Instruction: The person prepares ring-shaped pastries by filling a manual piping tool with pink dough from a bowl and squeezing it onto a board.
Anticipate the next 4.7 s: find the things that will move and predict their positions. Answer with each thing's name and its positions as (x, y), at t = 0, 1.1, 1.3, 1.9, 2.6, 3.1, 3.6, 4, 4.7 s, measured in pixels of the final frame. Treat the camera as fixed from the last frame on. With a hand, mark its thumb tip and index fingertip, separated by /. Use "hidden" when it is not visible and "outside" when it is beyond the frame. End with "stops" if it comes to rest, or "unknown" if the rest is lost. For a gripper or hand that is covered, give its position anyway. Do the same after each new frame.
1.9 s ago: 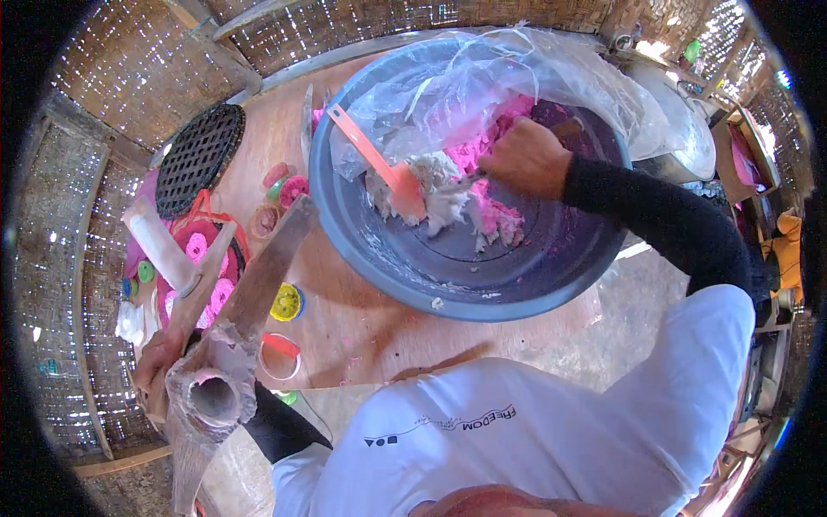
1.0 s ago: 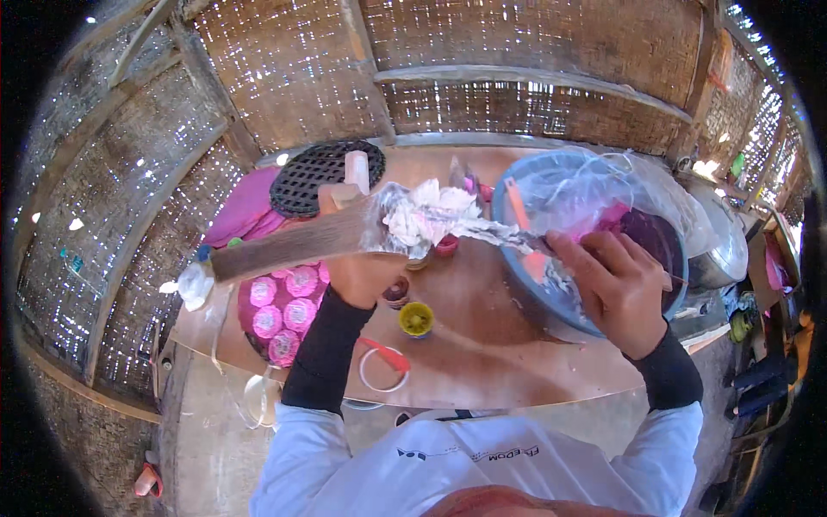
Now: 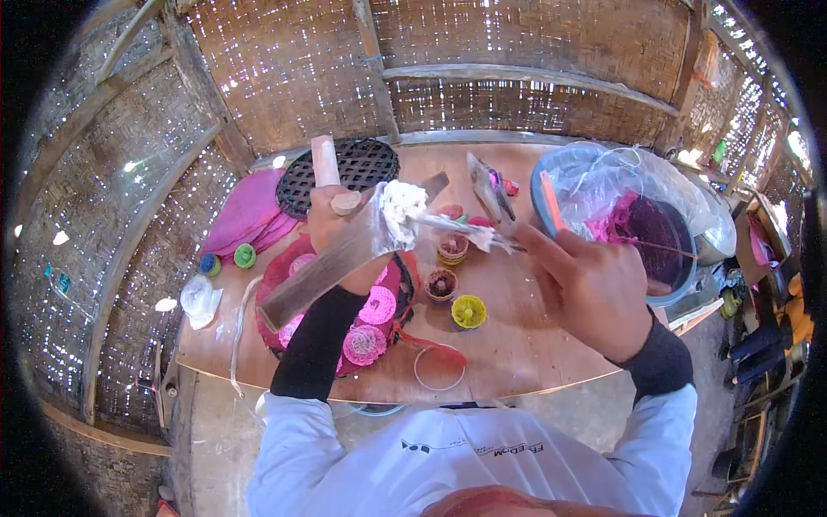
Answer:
metal press barrel with dark wooden handle: (384, 224) (383, 203) (406, 222) (263, 210) (315, 241) (359, 314) (433, 352) (413, 282) (412, 270)
pale wooden plunger with handle: (329, 184) (340, 181) (360, 176) (355, 217) (419, 314) (489, 270) (466, 316) (440, 232) (426, 232)
dough-covered narrow spatula: (476, 234) (498, 248) (503, 216) (629, 239) (633, 280) stops
left hand: (388, 198)/(353, 198) (402, 198)/(387, 189) (413, 200)/(390, 198) (319, 234)/(297, 209) (338, 264)/(346, 225) (373, 326)/(351, 293) (444, 365)/(427, 340) (397, 309)/(389, 265) (271, 215)/(294, 194)
right hand: (547, 264)/(530, 233) (534, 302)/(530, 275) (534, 261)/(533, 237) (658, 256)/(658, 251) (478, 284)/(406, 302) (430, 308)/(449, 215) (439, 367)/(435, 283) (460, 280)/(440, 293) (433, 237)/(431, 268)

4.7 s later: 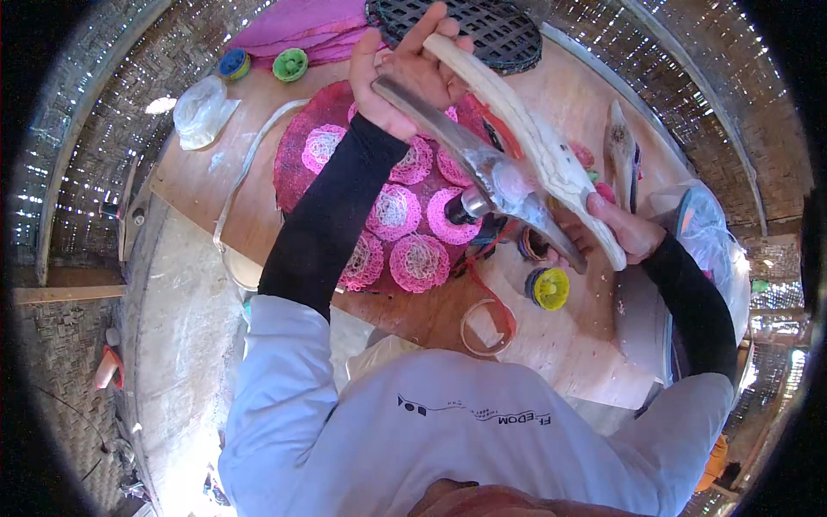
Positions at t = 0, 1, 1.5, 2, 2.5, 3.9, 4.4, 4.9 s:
metal press barrel with dark wooden handle: (501, 184) (494, 149) (486, 148) (464, 106) (452, 102) (600, 299) stops
pale wooden plunger with handle: (545, 155) (541, 127) (520, 127) (496, 80) (466, 74) (589, 274) stops
left hand: (370, 27)/(434, 15) outside/(389, 10) (384, 23)/(402, 40) outside (326, 8)/(348, 15) (254, 195)/(241, 179) (377, 308)/(370, 285) (455, 261)/(474, 232)
right hand: (584, 196)/(544, 214) (582, 177)/(551, 177) (554, 162)/(545, 159) (531, 103)/(523, 143) (503, 89)/(512, 129) (567, 343)/(609, 331) (552, 310)/(600, 308) (554, 238)/(559, 243)

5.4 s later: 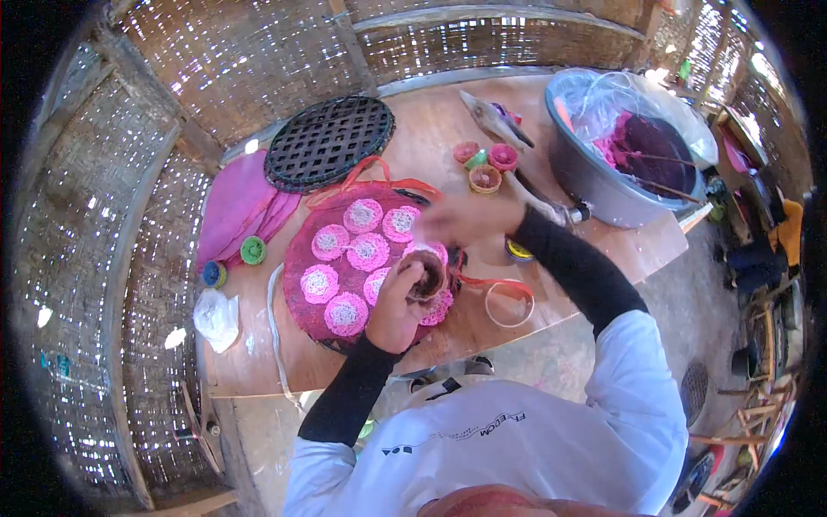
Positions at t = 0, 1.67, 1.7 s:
stack of brownish plastic molds: (423, 273) (344, 309) (344, 309)
salmon-colored plastic mold: (465, 153) (358, 201) (369, 191)
left hand: (416, 266)/(426, 254) (311, 310)/(331, 294) (313, 308)/(332, 294)
right hand: (435, 220)/(430, 218) (356, 200)/(360, 204) (371, 185)/(376, 189)

